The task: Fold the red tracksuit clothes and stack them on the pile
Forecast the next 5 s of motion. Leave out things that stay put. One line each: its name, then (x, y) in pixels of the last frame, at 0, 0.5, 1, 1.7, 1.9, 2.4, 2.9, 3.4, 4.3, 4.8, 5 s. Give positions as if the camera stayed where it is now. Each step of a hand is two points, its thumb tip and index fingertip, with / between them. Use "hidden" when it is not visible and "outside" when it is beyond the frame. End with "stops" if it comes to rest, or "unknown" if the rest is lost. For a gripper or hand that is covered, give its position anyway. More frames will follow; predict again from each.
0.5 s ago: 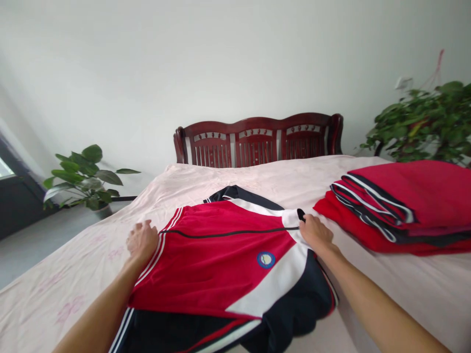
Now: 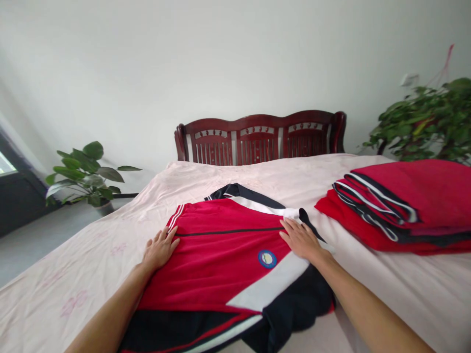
red, navy and white track jacket: (228, 263) (226, 266) (226, 266) (226, 266) (226, 266) (225, 274) (226, 276) (230, 272) (231, 252) (236, 295) (237, 289)
left hand: (177, 240)/(176, 228) (205, 243)/(206, 230) (200, 246)/(200, 233) (210, 252)/(209, 237) (201, 255)/(198, 239) (145, 319)/(155, 286) (123, 351)/(136, 338) (148, 226)/(169, 216) (145, 291)/(154, 294) (154, 315)/(164, 307) (181, 260)/(187, 246)
right hand: (282, 233)/(281, 221) (259, 246)/(256, 229) (265, 304)/(247, 305) (258, 283)/(252, 272) (276, 281)/(270, 258) (315, 322)/(298, 307) (315, 350)/(279, 319) (285, 311)/(272, 301) (308, 267)/(297, 264) (328, 290)/(302, 277) (285, 267)/(274, 247)

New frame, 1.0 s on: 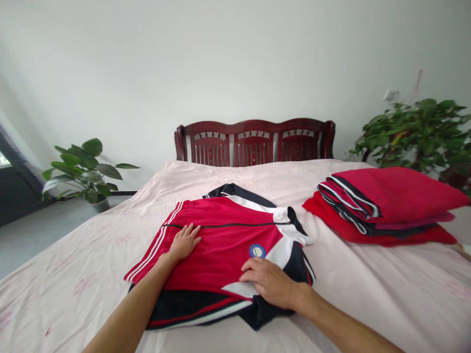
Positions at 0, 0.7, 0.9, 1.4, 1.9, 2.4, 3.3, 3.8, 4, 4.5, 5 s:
red, navy and white track jacket: (222, 251) (222, 251) (222, 251) (222, 256) (223, 256) (227, 250) (227, 240) (231, 271) (231, 269) (236, 261) (236, 255)
left hand: (199, 237)/(199, 226) (208, 242)/(207, 229) (200, 244)/(197, 231) (153, 293)/(161, 267) (139, 312)/(148, 304) (163, 210)/(179, 204) (152, 271)/(159, 274) (163, 285)/(170, 281) (184, 245)/(188, 235) (184, 243)/(186, 230) (184, 243)/(186, 231)
right hand: (255, 281)/(239, 283) (249, 265)/(245, 258) (265, 265)/(261, 247) (293, 293)/(281, 283) (292, 313)/(265, 290) (270, 285)/(261, 278) (292, 253)/(283, 252) (305, 269)/(286, 260) (273, 252)/(265, 237) (280, 213)/(278, 215) (263, 209)/(258, 206)

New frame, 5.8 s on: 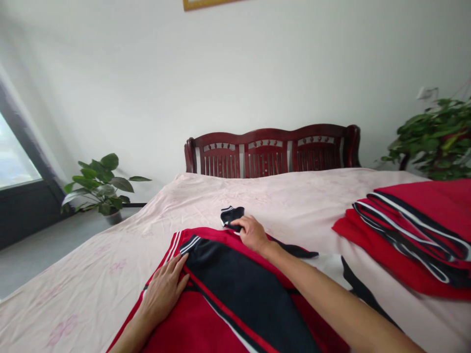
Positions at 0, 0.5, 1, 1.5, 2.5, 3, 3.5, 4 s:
red, navy and white track jacket: (247, 299) (247, 305) (246, 306) (253, 302) (248, 298) (248, 303) (243, 320) (235, 329)
left hand: (186, 272)/(188, 254) (188, 273)/(190, 261) (201, 251)/(203, 245) (194, 282)/(202, 291) (179, 246)/(168, 242) (178, 264)/(175, 253) (168, 303)/(172, 278) outside/(184, 315)
right hand: (244, 238)/(233, 231) (231, 235)/(233, 239) (208, 273)/(196, 274) (210, 319)/(211, 320) (308, 243)/(305, 237) (286, 272)/(283, 253) (306, 320)/(296, 290) outside/(278, 341)

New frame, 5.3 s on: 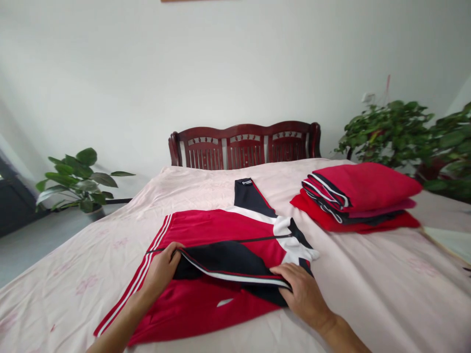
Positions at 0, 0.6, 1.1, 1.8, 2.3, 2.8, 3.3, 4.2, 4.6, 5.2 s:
red, navy and white track jacket: (219, 263) (226, 253) (228, 250) (229, 247) (229, 244) (225, 242) (228, 247) (226, 255) stops
left hand: (179, 250)/(184, 249) (185, 243)/(197, 233) (222, 245)/(228, 236) (210, 216)/(209, 213) (208, 230)/(212, 230) (184, 226)/(183, 222) (181, 240)/(181, 233) (156, 243)/(151, 239) (183, 239)/(184, 229) (186, 268)/(192, 251)
right hand: (282, 286)/(268, 272) (271, 210)/(274, 210) (264, 204)/(269, 205) (249, 249)/(240, 252) (231, 237)/(230, 237) unknown

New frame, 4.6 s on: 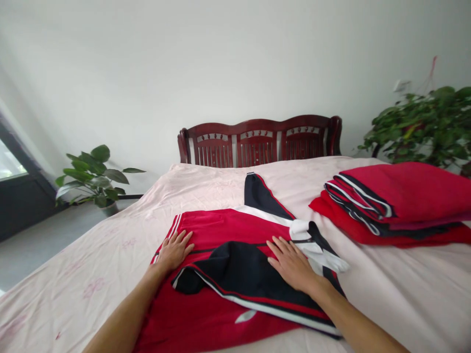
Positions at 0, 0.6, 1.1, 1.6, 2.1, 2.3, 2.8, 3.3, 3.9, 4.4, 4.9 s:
red, navy and white track jacket: (237, 267) (238, 268) (233, 266) (230, 268) (234, 268) (230, 268) (230, 266) (232, 265) (232, 267) (228, 260) (228, 260)
left hand: (192, 243)/(192, 231) (195, 279)/(201, 260) (238, 301)/(244, 284) outside/(211, 317) (145, 329)/(158, 318) (144, 328)/(156, 318) (129, 330)/(148, 316) (120, 333)/(129, 324) (140, 301)/(155, 306) (195, 261)/(195, 246) (210, 234)/(209, 227)
right hand: (270, 256)/(268, 240) (272, 268)/(267, 253) (268, 268)/(255, 251) (340, 267)/(318, 271) outside outside (369, 274)/(353, 258) outside/(245, 311) (181, 313)/(181, 287) (180, 318)/(180, 305) (233, 246)/(237, 232)

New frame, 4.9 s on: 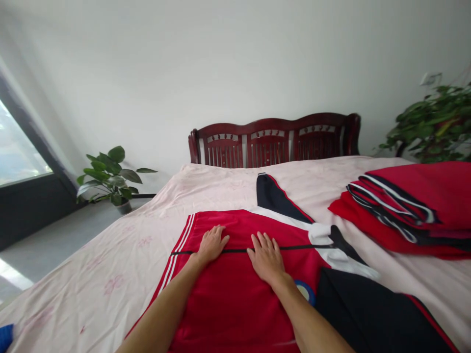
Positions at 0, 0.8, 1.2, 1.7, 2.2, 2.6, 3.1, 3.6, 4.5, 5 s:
left hand: (225, 236)/(223, 228) (259, 228)/(262, 224) (236, 214)/(235, 212) (230, 210)/(228, 210) (220, 212)/(217, 205) (203, 220)/(197, 211) (168, 262)/(171, 253) (168, 257)/(170, 256) unknown
right hand: (249, 249)/(253, 235) (255, 248)/(254, 236) (255, 247)/(254, 235) (253, 248)/(252, 236) (253, 247)/(252, 236) (253, 247)/(252, 236) (254, 247)/(252, 236) (253, 247)/(253, 235) (328, 240)/(331, 240) (338, 238)/(340, 241)

